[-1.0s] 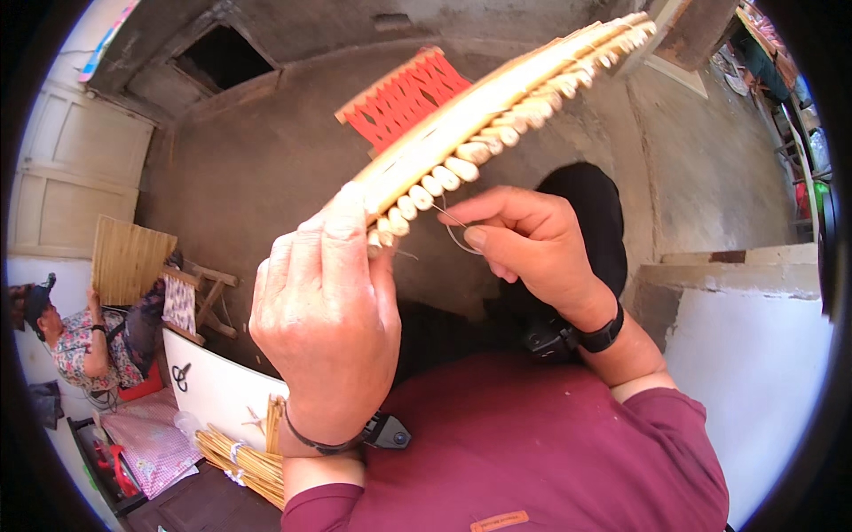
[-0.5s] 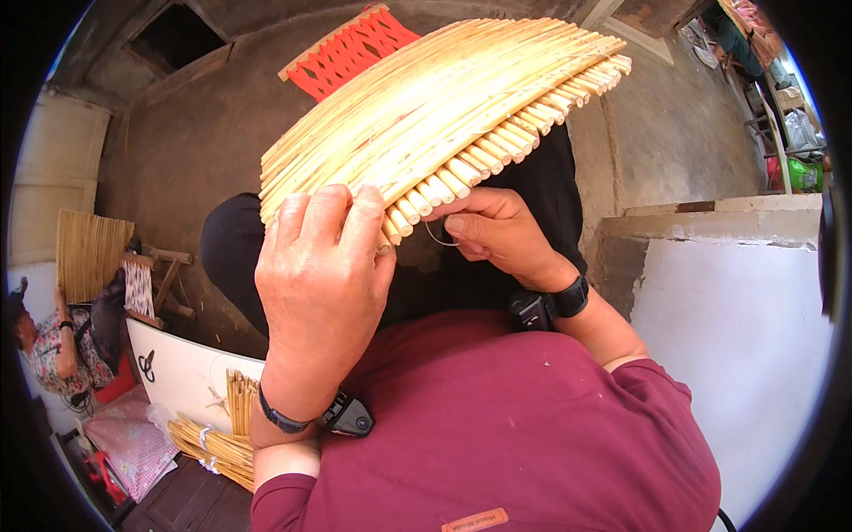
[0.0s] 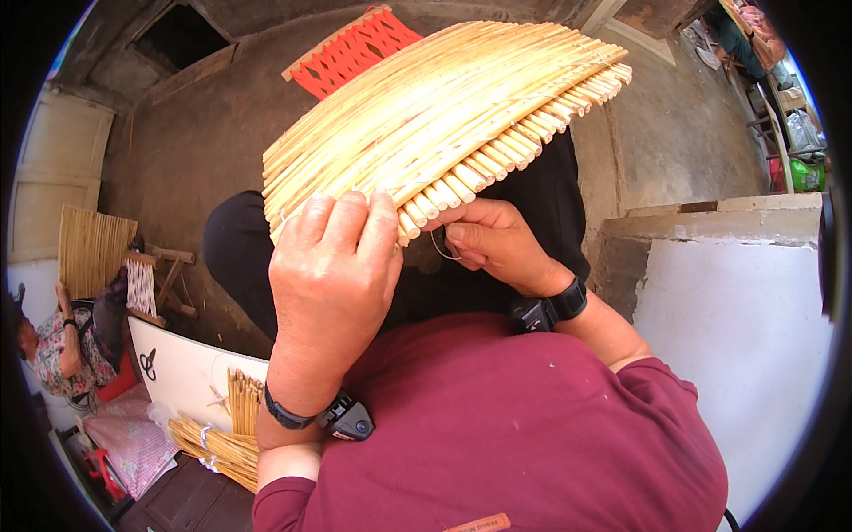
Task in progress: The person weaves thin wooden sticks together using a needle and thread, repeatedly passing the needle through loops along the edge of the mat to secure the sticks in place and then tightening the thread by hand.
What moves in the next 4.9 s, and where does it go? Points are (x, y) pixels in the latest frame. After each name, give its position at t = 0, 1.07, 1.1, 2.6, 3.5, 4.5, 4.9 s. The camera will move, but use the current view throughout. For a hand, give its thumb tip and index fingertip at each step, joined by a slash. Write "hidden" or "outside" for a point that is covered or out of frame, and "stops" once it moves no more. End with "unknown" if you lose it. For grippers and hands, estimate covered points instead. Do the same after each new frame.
woven wooden stick mat: (433, 117) (429, 100) (428, 100) (426, 119) (418, 124) (425, 125) (424, 130)
needle with thin thread: (438, 249) (408, 233) (409, 233) (425, 230) (428, 222) hidden hidden
left hand: (378, 237)/(382, 196) (360, 221)/(364, 191) (360, 224)/(364, 191) (403, 304)/(377, 190) (355, 246)/(386, 181) (378, 248)/(412, 191) (396, 258)/(418, 202)
right hand: (447, 229)/(422, 230) (424, 208)/(402, 206) (427, 209)/(406, 207) (432, 206)/(417, 211) (432, 193)/(427, 203) (446, 160)/(436, 185) (439, 170)/(436, 178)

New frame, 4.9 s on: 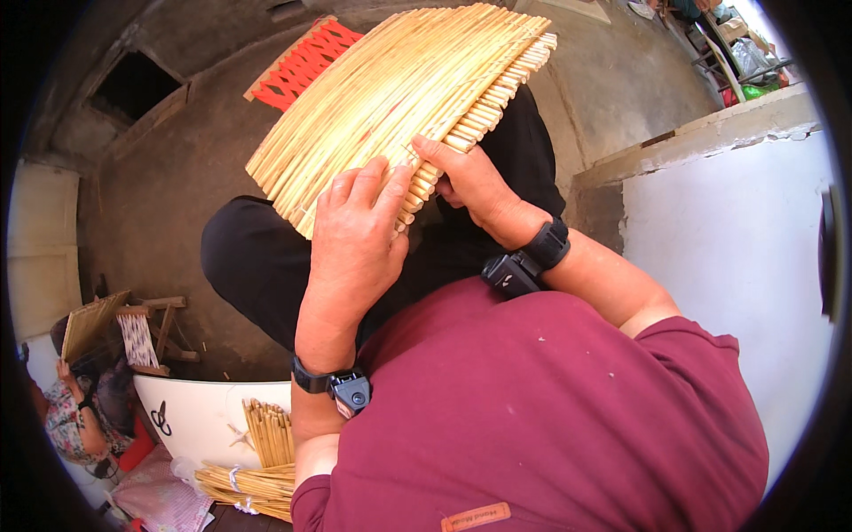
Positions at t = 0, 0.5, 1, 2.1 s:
left hand: (392, 226)/(404, 165) (402, 159)/(395, 152) (417, 156)/(409, 158) (393, 156)/(379, 126)
right hand: (416, 136)/(414, 147) (417, 143)/(412, 152) (422, 141)/(417, 153) (497, 127)/(502, 119)

